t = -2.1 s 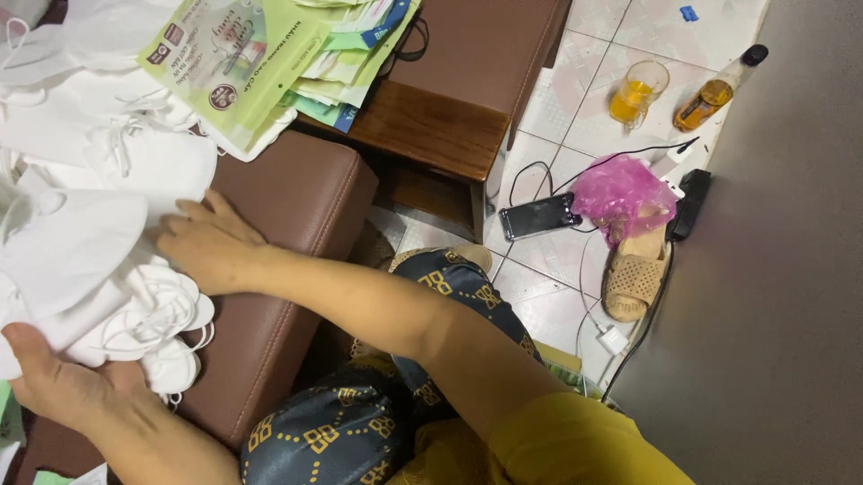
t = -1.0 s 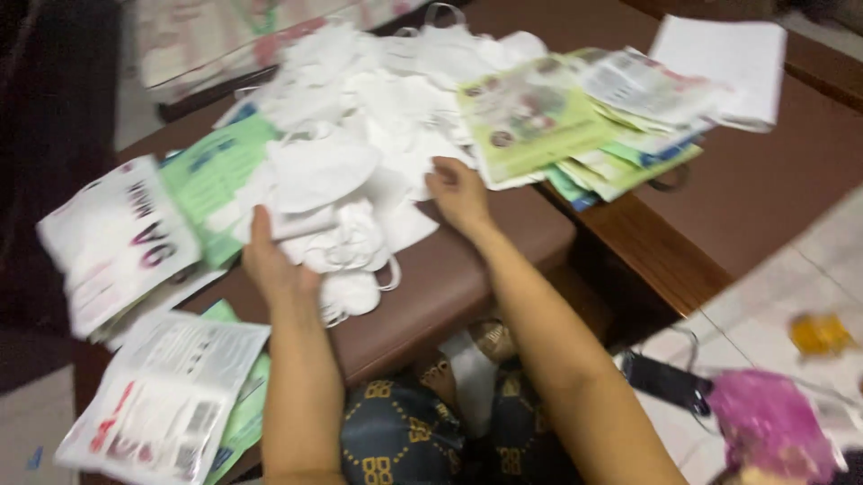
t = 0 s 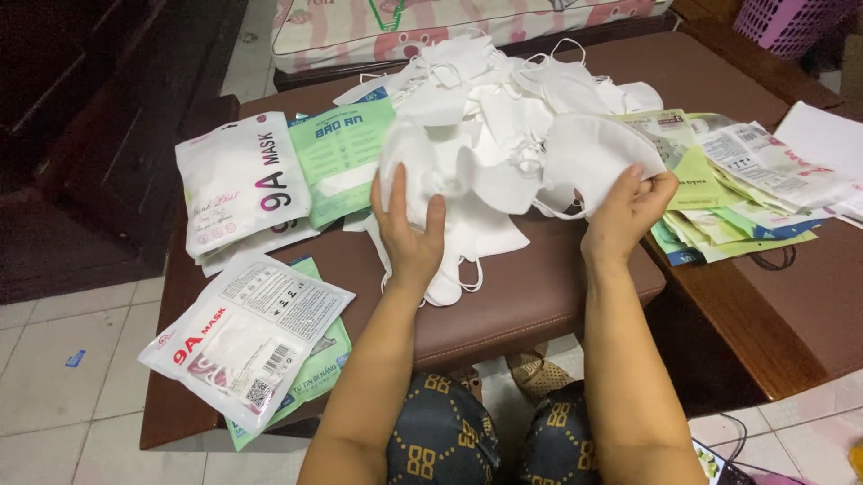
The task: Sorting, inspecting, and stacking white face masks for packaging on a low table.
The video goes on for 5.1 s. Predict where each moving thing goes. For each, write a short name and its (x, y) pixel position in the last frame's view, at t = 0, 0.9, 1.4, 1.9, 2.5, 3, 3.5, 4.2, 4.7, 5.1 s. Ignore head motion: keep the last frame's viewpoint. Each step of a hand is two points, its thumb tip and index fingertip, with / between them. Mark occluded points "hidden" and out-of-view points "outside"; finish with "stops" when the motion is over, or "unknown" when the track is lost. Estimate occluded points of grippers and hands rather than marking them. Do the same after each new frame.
stack of white face masks: (434, 168) (407, 182) (478, 240) (510, 220) (511, 223) (507, 240) (464, 206) (472, 217) stops
left hand: (442, 199)/(403, 168) (381, 186)/(371, 181) (464, 209)/(435, 181) (499, 269)/(470, 183) (514, 260)/(487, 192) (506, 268)/(497, 221) (455, 201)/(440, 188) (452, 198)/(464, 194) (450, 200)/(463, 197) (446, 196)/(464, 195)
right hand: (639, 168)/(648, 165) (487, 229)/(482, 219) (490, 242)/(491, 212) (507, 262)/(515, 219) (500, 261)/(507, 221) (512, 259)/(513, 235) (530, 239)/(540, 194) (521, 225)/(512, 213) (527, 216)/(516, 211) (526, 218)/(517, 208)

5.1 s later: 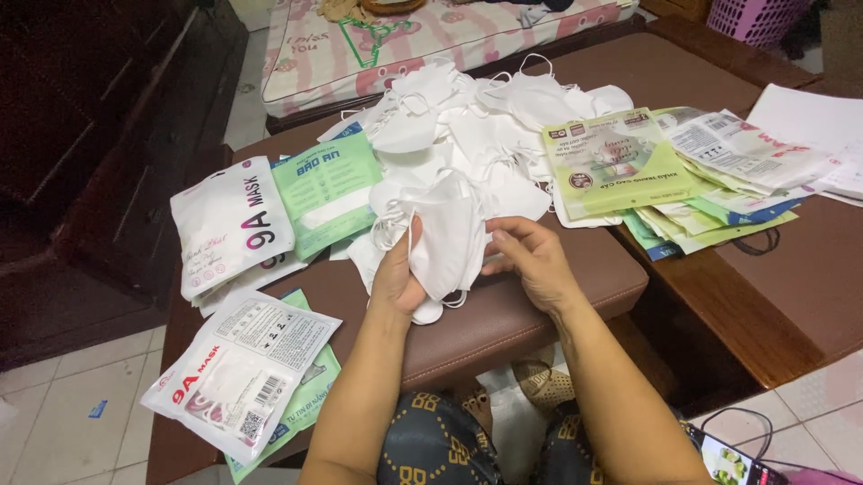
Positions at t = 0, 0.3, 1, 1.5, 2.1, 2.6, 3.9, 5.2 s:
stack of white face masks: (442, 238) (443, 238) (442, 237) (459, 250) (474, 256) (453, 244) (443, 234) (442, 240)
left hand: (417, 219)/(437, 216) (416, 219)/(437, 215) (416, 222)/(431, 216) (434, 238)/(434, 223) (446, 237)/(442, 225) (425, 222)/(428, 215) (412, 221)/(407, 213) (412, 224)/(414, 213)
right hand: (494, 232)/(486, 223) (485, 243)/(491, 213) (483, 249)/(490, 216) (500, 229)/(502, 222) (549, 201)/(538, 200) (502, 227)/(525, 194) (474, 244)/(489, 239) (467, 252)/(467, 249)

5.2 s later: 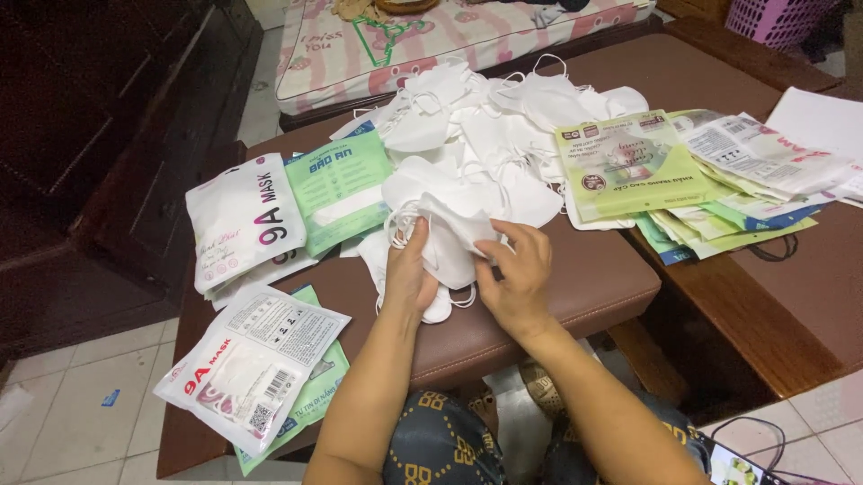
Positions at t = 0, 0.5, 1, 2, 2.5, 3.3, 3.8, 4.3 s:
right hand: (477, 251)/(476, 248) (468, 262)/(481, 235) (477, 251)/(520, 203) (480, 249)/(505, 219) (481, 247)/(522, 194) (476, 252)/(476, 247) (476, 251)/(484, 241) (467, 257)/(476, 240)

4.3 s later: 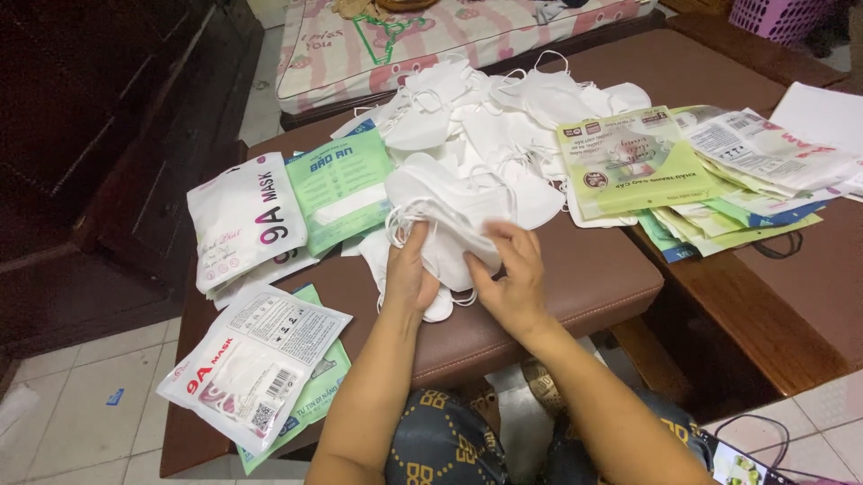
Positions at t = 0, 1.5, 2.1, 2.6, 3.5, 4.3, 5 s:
stack of white face masks: (452, 236) (451, 236) (500, 217) (506, 252) (480, 272) (507, 230) (492, 246)
left hand: (421, 224)/(423, 206) (424, 224)/(423, 206) (463, 242)/(454, 216) (451, 233)/(435, 214) (461, 238)/(458, 225) (442, 241)/(424, 198) (455, 236)/(460, 238)
right hand: (467, 256)/(476, 239) (472, 253)/(480, 244) (510, 224)/(528, 198) (547, 269)/(546, 239) (498, 277)/(497, 257) (575, 244)/(558, 230) (528, 268)/(527, 251)

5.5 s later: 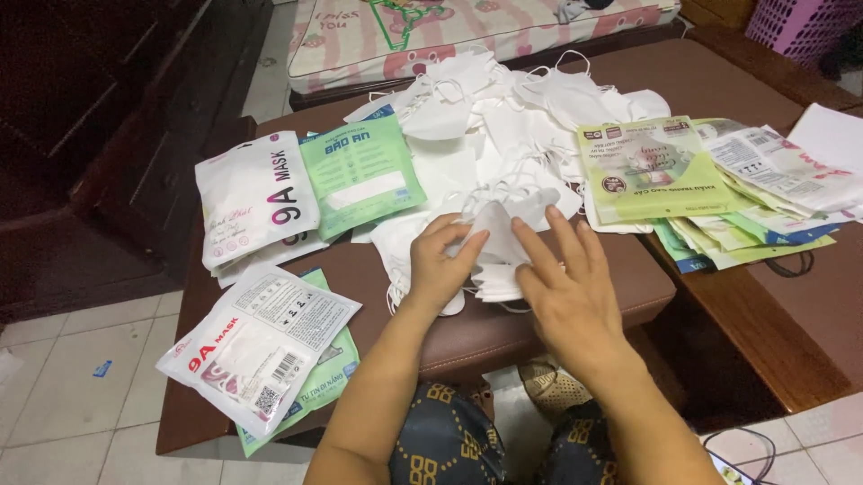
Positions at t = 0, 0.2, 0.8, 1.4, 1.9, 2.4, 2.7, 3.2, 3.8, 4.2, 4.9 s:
stack of white face masks: (506, 249) (506, 250) (509, 237) (519, 212) (496, 210) (513, 224) (515, 242) (538, 230) (558, 223) (545, 230) (565, 235)
left hand: (484, 235)/(479, 234) (491, 240)/(487, 238) (447, 212)/(473, 210) (428, 201)/(453, 190) (477, 226)/(459, 202) (501, 262)/(456, 185) (528, 296)/(488, 194) (520, 276)/(477, 190) (546, 273)/(488, 184) (531, 253)/(499, 183) (541, 253)/(543, 226)
right hand: (528, 276)/(522, 274) (526, 276)/(520, 275) (572, 261)/(561, 243) (545, 234)/(551, 219) (504, 236)/(564, 197) (528, 266)/(542, 237) (515, 275)/(533, 217) (552, 264)/(565, 230) (539, 261)/(550, 233) (556, 261)/(556, 240) (566, 251)/(578, 233)

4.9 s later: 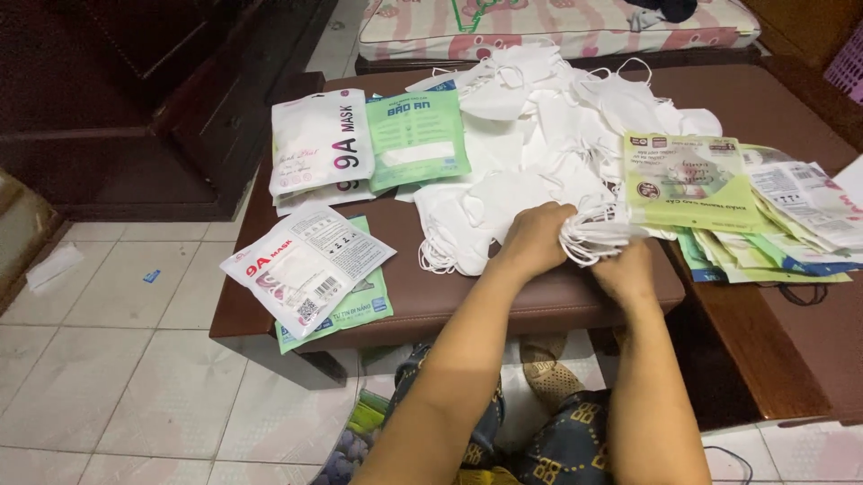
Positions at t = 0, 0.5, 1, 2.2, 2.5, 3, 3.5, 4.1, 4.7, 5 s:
stack of white face masks: (596, 232) (568, 186) (583, 200) stops
left hand: (570, 243)/(577, 219) (553, 179)/(543, 177) (563, 188)/(559, 183) stops
right hand: (593, 248)/(609, 234) (636, 218)/(637, 203) (636, 218)/(657, 194) (628, 217)/(631, 206) (626, 218)/(636, 200) (624, 220)/(655, 186) (620, 221)/(629, 207) (616, 221)/(641, 191) (621, 221)/(646, 189) (626, 222)/(627, 206)

